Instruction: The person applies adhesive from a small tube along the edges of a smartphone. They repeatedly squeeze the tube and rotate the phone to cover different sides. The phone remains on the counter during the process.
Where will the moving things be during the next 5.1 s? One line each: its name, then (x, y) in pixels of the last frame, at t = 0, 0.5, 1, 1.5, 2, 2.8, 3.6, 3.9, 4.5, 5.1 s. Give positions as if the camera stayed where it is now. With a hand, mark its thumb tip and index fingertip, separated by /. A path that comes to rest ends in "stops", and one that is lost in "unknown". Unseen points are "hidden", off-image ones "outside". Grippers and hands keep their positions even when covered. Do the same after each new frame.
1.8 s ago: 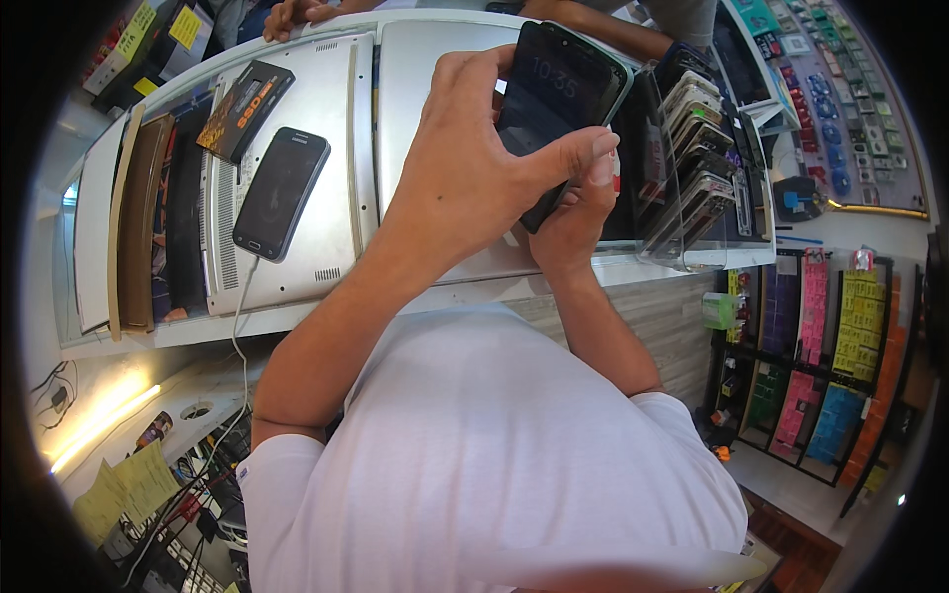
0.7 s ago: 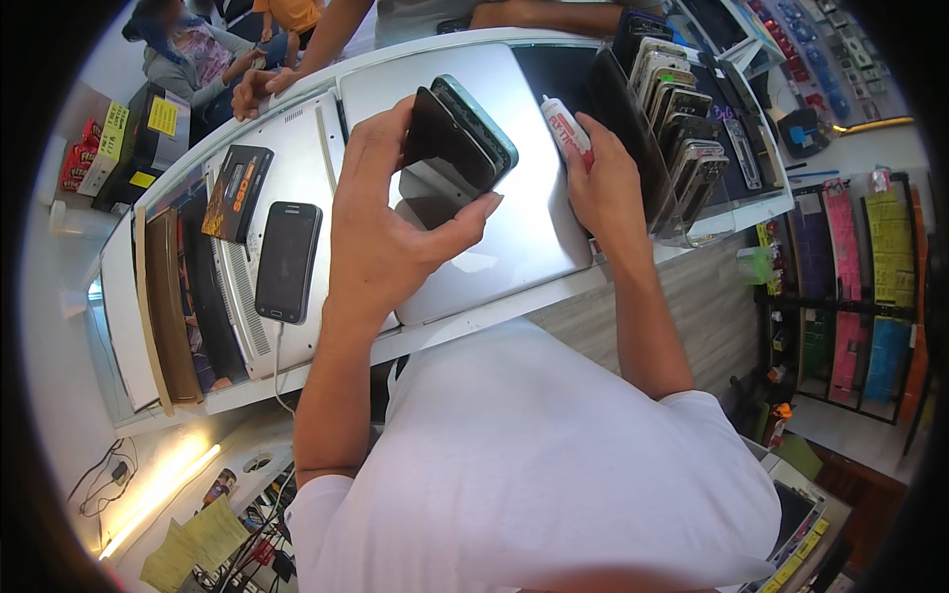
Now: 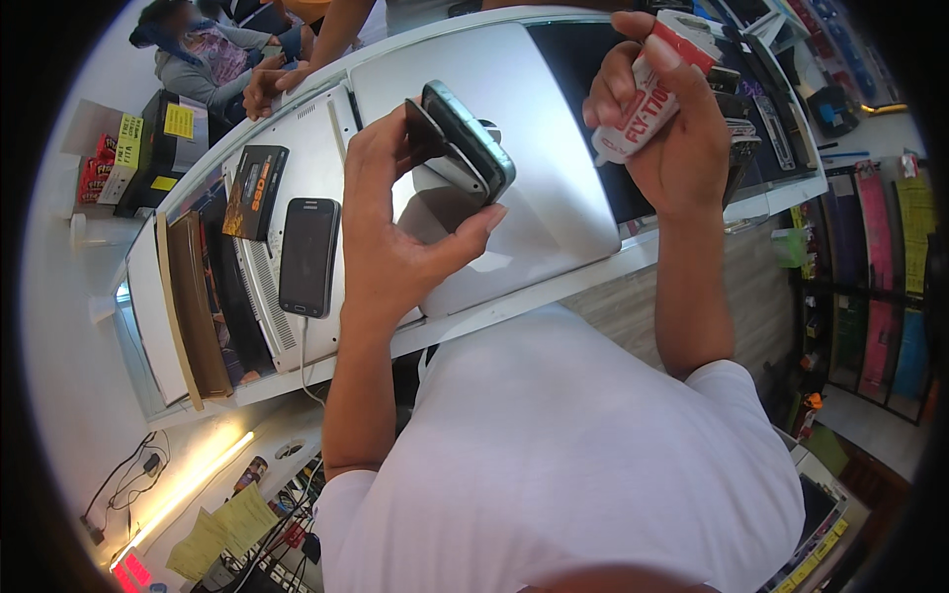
teal smartphone with loose black screen: (457, 154) (480, 149) (482, 160) (480, 169) (504, 226) (505, 243) (473, 257) (478, 251) stops
white and red adhesive tube: (652, 92) (596, 107) (540, 124) (541, 127) (610, 219) (724, 108) (501, 149) (547, 118) (489, 160) (474, 158)
left hand: (491, 214)/(419, 106) (509, 207)/(447, 94) (509, 224)/(454, 99) (491, 246)/(445, 127) (470, 250)/(439, 161) (442, 233)/(422, 167) (396, 264)/(427, 198) (399, 257)/(435, 191) (402, 256)/(433, 184) (399, 260)/(427, 188)
right hand: (661, 70)/(607, 31) (555, 203)/(497, 65) (530, 236)/(465, 88) (522, 248)/(456, 106) (553, 305)/(498, 176) unknown

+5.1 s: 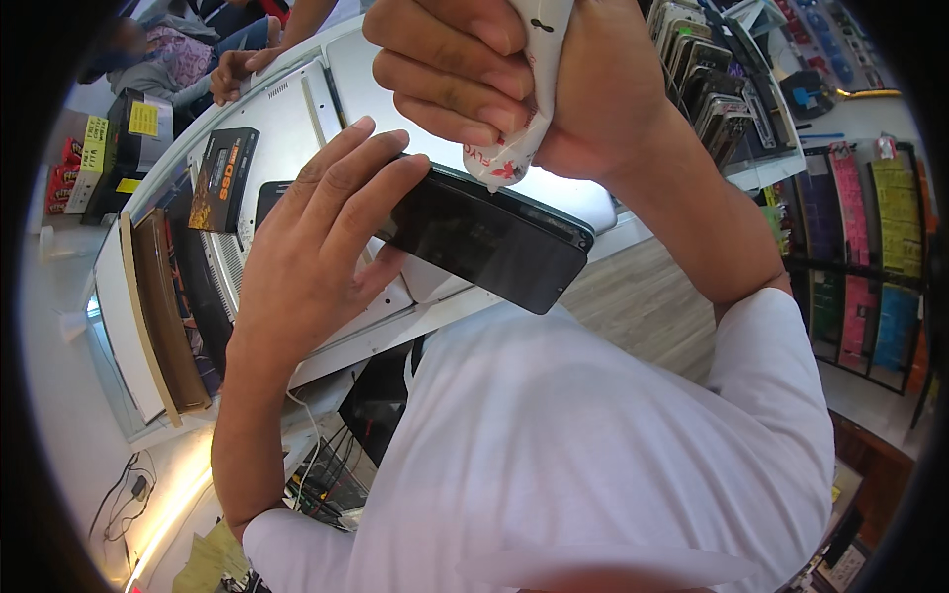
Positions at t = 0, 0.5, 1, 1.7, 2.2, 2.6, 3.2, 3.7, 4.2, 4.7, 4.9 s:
teal smartphone with loose black screen: (477, 233) (475, 236) (475, 234) (474, 230) (474, 230) (467, 221) (450, 193) (449, 186) (473, 196) stops
white and red adhesive tube: (534, 89) (515, 93) (508, 85) (498, 84) (503, 77) (574, 37) (724, 113) (743, 157) (659, 179) (294, 408) (373, 452)
right hand: outside/(507, 26) outside/(459, 34) outside/(445, 44) outside/(447, 35) outside/(479, 28) outside outside/(761, 88) (778, 51)/(780, 139) (772, 162)/(705, 166) (520, 320)/(477, 332) (510, 328)/(499, 331)

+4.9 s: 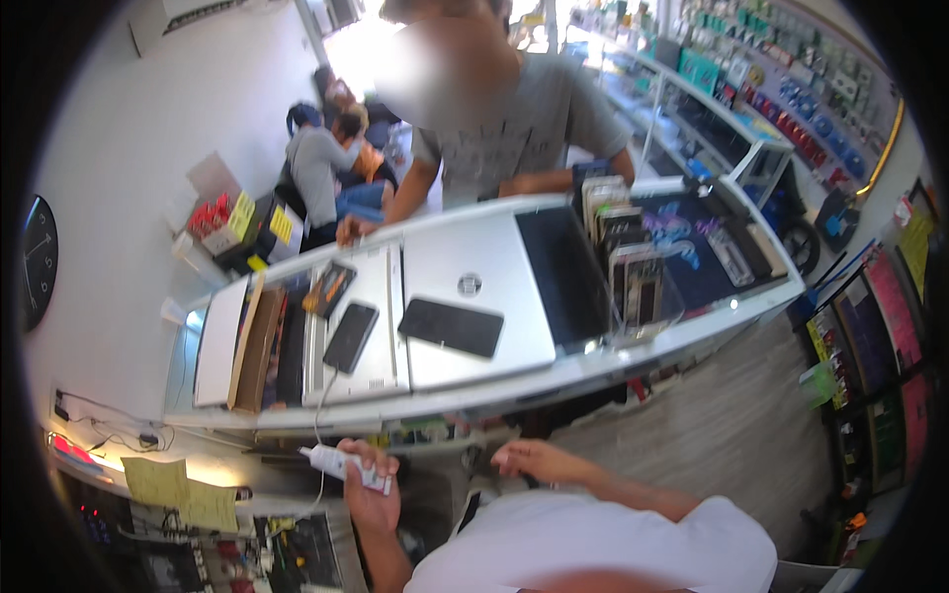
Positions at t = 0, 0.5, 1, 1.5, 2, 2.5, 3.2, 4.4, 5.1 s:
white and red adhesive tube: (348, 467) (412, 557) (377, 568) (387, 541) (395, 524) (374, 516) (385, 523) (392, 525) (405, 525)
pink strap with small tool attached: hidden (460, 409) (484, 434) (431, 481) (426, 473) (436, 470) (415, 487) (420, 493) (429, 491)
left hand: (344, 462)/(350, 442) (434, 546)/(428, 552) (389, 551)/(393, 544) (409, 534)/(416, 517) (416, 514)/(406, 503) (391, 501)/(394, 495) (397, 514)/(387, 524) (400, 521)/(387, 523) (413, 532)/(401, 523)
right hand: (497, 457)/(493, 463) (479, 434)/(492, 427) (482, 482)/(485, 487) (422, 516)/(439, 519) (413, 503)/(426, 500) (405, 504)/(406, 503) (400, 523)/(400, 514) (406, 529)/(404, 515) (418, 518)/(415, 513)

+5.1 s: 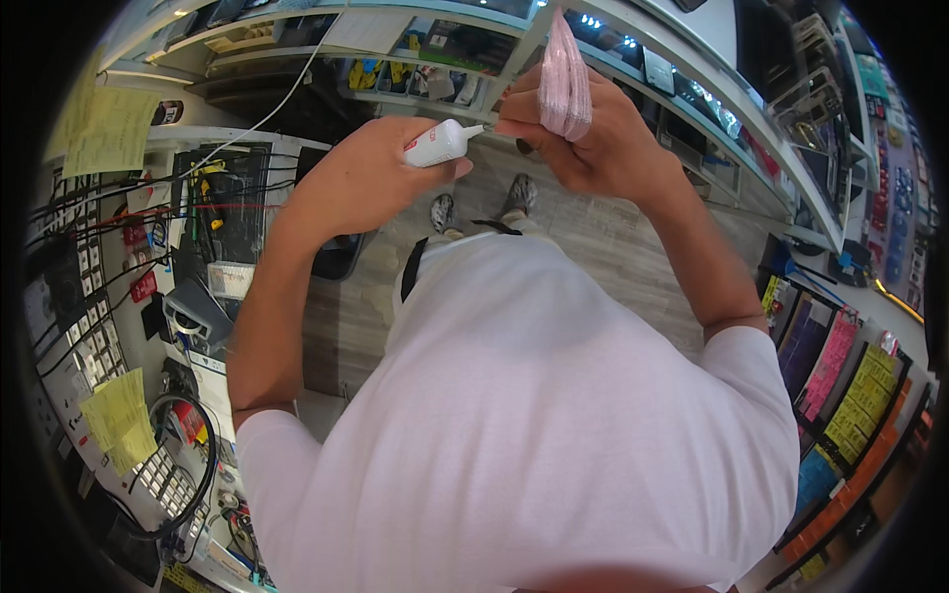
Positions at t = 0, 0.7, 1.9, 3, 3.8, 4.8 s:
teal smartphone with loose black screen: (685, 4) (685, 4) (685, 4) outside outside outside
white and red adhesive tube: (434, 144) (400, 104) (372, 85) (788, 54) (778, 44) (774, 42)
pink strap with small tool attached: (564, 83) (566, 69) (516, 89) hidden hidden hidden
left hand: (443, 159)/(427, 141) (408, 111)/(391, 99) (419, 64)/(416, 78) outside outside outside
right hand: (506, 122)/(507, 110) (531, 87)/(538, 96) (512, 142)/(530, 118) (789, 77)/(764, 58) (776, 65)/(758, 53) (775, 67)/(759, 53)

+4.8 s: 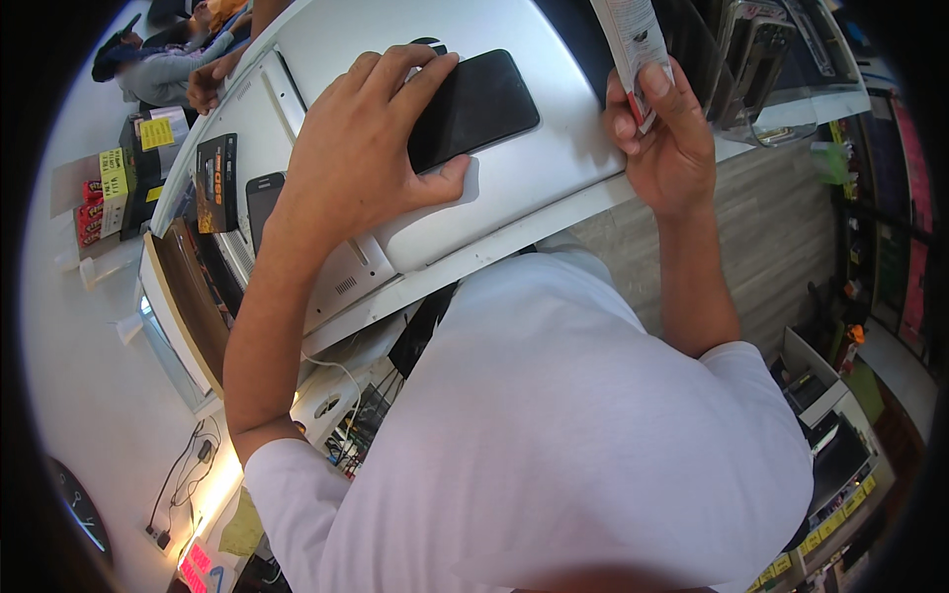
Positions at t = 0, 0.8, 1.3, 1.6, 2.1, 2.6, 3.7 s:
teal smartphone with loose black screen: (460, 110) (462, 112) (463, 109) (463, 106) (465, 104) (409, 47) (311, 102)
white and red adhesive tube: (635, 42) (636, 50) (632, 48) (630, 47) (628, 45) (606, 37) (544, 59)
left hand: (442, 155)/(456, 56) (458, 161)/(443, 62) (444, 155)/(447, 62) (444, 154)/(448, 61) (460, 151)/(448, 55) (438, 100)/(395, 19) (224, 119)/(302, 24)
right hand: (666, 75)/(632, 63) (665, 73)/(623, 57) (664, 74)/(626, 60) (664, 73)/(623, 58) (662, 72)/(620, 54) (629, 56)/(601, 51) (362, 183)/(386, 52)

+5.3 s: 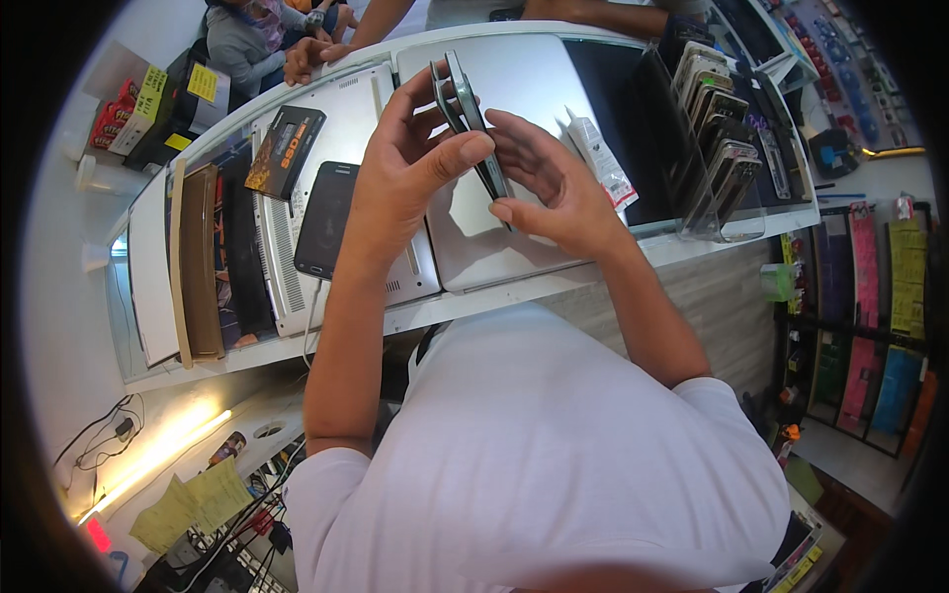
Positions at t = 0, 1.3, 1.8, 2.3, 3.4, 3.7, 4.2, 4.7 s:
teal smartphone with loose black screen: (474, 136) (522, 128) (525, 131) (510, 125) (514, 131) (524, 173) (531, 184) (528, 184)
white and red adhesive tube: (599, 162) (599, 162) (597, 158) (609, 172) (564, 37) (632, 87) (622, 131) (606, 129)
left hand: (488, 144)/(443, 74) (560, 159)/(494, 57) (523, 186)/(502, 71) (516, 190)/(501, 70) (527, 195)/(506, 72) (515, 233)/(519, 120) (518, 239)/(535, 125) (517, 239)/(529, 122)
right hand: (494, 213)/(494, 119) (508, 217)/(507, 119) (593, 182)/(627, 124) (619, 180)/(631, 177) outside outside (703, 1)/(684, 48) outside/(659, 44)

